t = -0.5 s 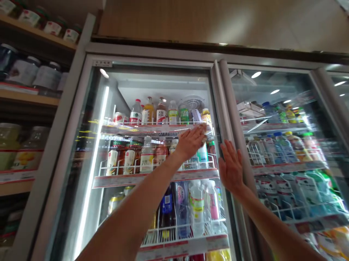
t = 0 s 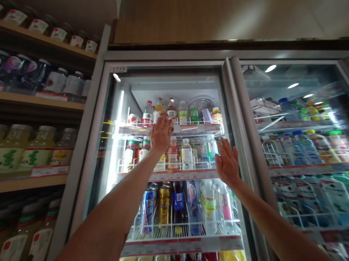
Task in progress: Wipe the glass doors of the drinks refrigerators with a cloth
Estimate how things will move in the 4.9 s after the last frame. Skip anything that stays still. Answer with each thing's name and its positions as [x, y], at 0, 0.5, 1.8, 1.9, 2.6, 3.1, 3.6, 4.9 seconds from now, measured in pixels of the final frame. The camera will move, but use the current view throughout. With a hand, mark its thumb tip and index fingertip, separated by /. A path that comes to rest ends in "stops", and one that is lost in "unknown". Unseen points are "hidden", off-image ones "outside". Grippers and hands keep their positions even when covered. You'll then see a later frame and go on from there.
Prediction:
small beige cleaning cloth: [165, 122] hidden [105, 163] [134, 166] [104, 179] [110, 210] [154, 232] [190, 183]
right hand: [217, 155]/[217, 141] [197, 153]/[198, 139] [169, 169]/[167, 155] [167, 171]/[164, 157] [182, 181]/[180, 165] [173, 202]/[170, 185] [177, 207]/[173, 189] [217, 200]/[215, 182]

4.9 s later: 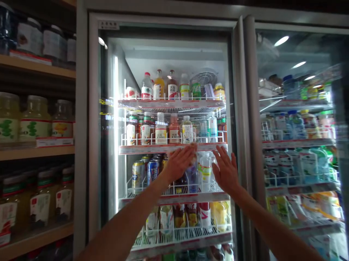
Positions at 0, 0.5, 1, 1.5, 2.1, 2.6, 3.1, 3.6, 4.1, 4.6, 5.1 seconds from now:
small beige cleaning cloth: [190, 152] [202, 142] [223, 145] [213, 127] [190, 124] [172, 130] [113, 114] [116, 108] [145, 103] [146, 109] [170, 108]
left hand: [189, 165]/[196, 157] [204, 160]/[210, 151] [219, 149]/[224, 143] [211, 137]/[217, 130] [191, 134]/[194, 124] [169, 140]/[174, 130] [129, 127]/[127, 116] [128, 118]/[126, 108] [147, 111]/[146, 100] [141, 132]/[129, 112] [131, 136]/[123, 120]
right hand: [214, 164]/[214, 150] [227, 165]/[227, 152] [236, 160]/[238, 147] [231, 151]/[233, 138] [218, 142]/[220, 127] [197, 141]/[198, 127] [180, 140]/[179, 125] [170, 137]/[168, 123] [181, 135]/[179, 121] [139, 114]/[142, 104] [172, 113]/[175, 103]

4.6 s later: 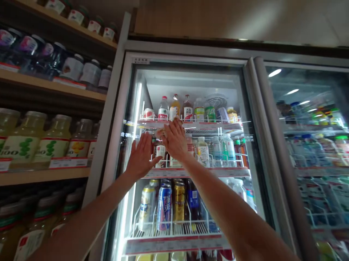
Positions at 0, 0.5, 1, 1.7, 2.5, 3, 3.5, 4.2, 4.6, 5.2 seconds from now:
small beige cleaning cloth: [168, 130] [191, 129] [199, 148] [202, 160] [205, 175] [210, 185] [210, 196] [211, 200] [227, 204] [227, 227]
left hand: [162, 154]/[152, 133] [152, 158]/[145, 141] [156, 168]/[149, 150] [163, 184]/[154, 168] [163, 185]/[155, 169] [161, 192]/[155, 175] [161, 206]/[156, 189] [160, 213]/[156, 196] [160, 213]/[156, 196] [170, 235]/[166, 215]
right hand: [162, 135]/[164, 125] [194, 135]/[197, 125] [206, 155]/[204, 144] unknown

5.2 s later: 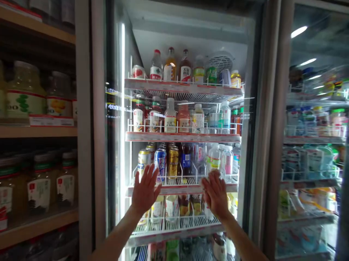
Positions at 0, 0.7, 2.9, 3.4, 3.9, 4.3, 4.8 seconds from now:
small beige cleaning cloth: [212, 179] [233, 159] hidden [229, 131] [235, 129] [240, 127] [221, 126]
right hand: [211, 188]/[209, 177] [220, 170]/[225, 159] unknown

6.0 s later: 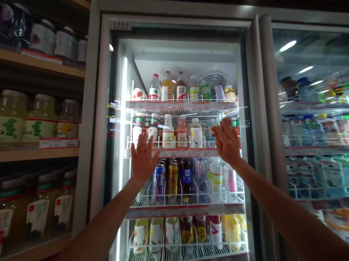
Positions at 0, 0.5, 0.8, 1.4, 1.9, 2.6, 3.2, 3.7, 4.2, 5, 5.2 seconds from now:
small beige cleaning cloth: [221, 126] [245, 112] [219, 105] [221, 97] [177, 104] [144, 97] [143, 135] [170, 152] [188, 167] [244, 181] [245, 157]
left hand: [159, 151]/[153, 136] [158, 149]/[153, 135] [155, 128]/[148, 116] [152, 130]/[147, 117] [136, 132]/[130, 119] [112, 138]/[105, 123] [111, 149]/[105, 133] [147, 156]/[142, 140] [165, 167]/[163, 151] [195, 175]/[194, 159] [197, 171]/[195, 155]
right hand: [220, 135]/[216, 126] [233, 120]/[232, 111] [217, 114]/[214, 106] [206, 108]/[205, 99] [176, 114]/[174, 105] [140, 111]/[134, 103] [145, 147]/[138, 138] [175, 158]/[168, 149] [194, 173]/[185, 164] [240, 188]/[239, 178] [237, 174]/[235, 162]

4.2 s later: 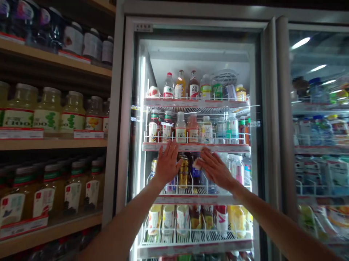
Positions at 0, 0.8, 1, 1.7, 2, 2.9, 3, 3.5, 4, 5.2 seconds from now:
small beige cleaning cloth: [201, 159] [253, 173] [254, 152] [210, 174] [201, 181] [179, 183] [180, 171] [152, 191] [139, 184] [178, 153]
left hand: [181, 158]/[180, 144] [208, 166]/[208, 151] [210, 163]/[209, 148] [190, 174]/[188, 159] [186, 182]/[184, 167] [162, 191]/[160, 176] [160, 192]/[157, 176] [141, 194]/[138, 179] [127, 197]/[124, 180] [140, 188]/[137, 172]
right hand: [207, 165]/[199, 156] [248, 180]/[249, 170] [246, 167]/[245, 155] [216, 178]/[207, 171] [206, 186]/[198, 178] [181, 196]/[174, 189] [180, 192]/[173, 183] [158, 196]/[150, 189] [142, 193]/[133, 188] [176, 170]/[170, 160]

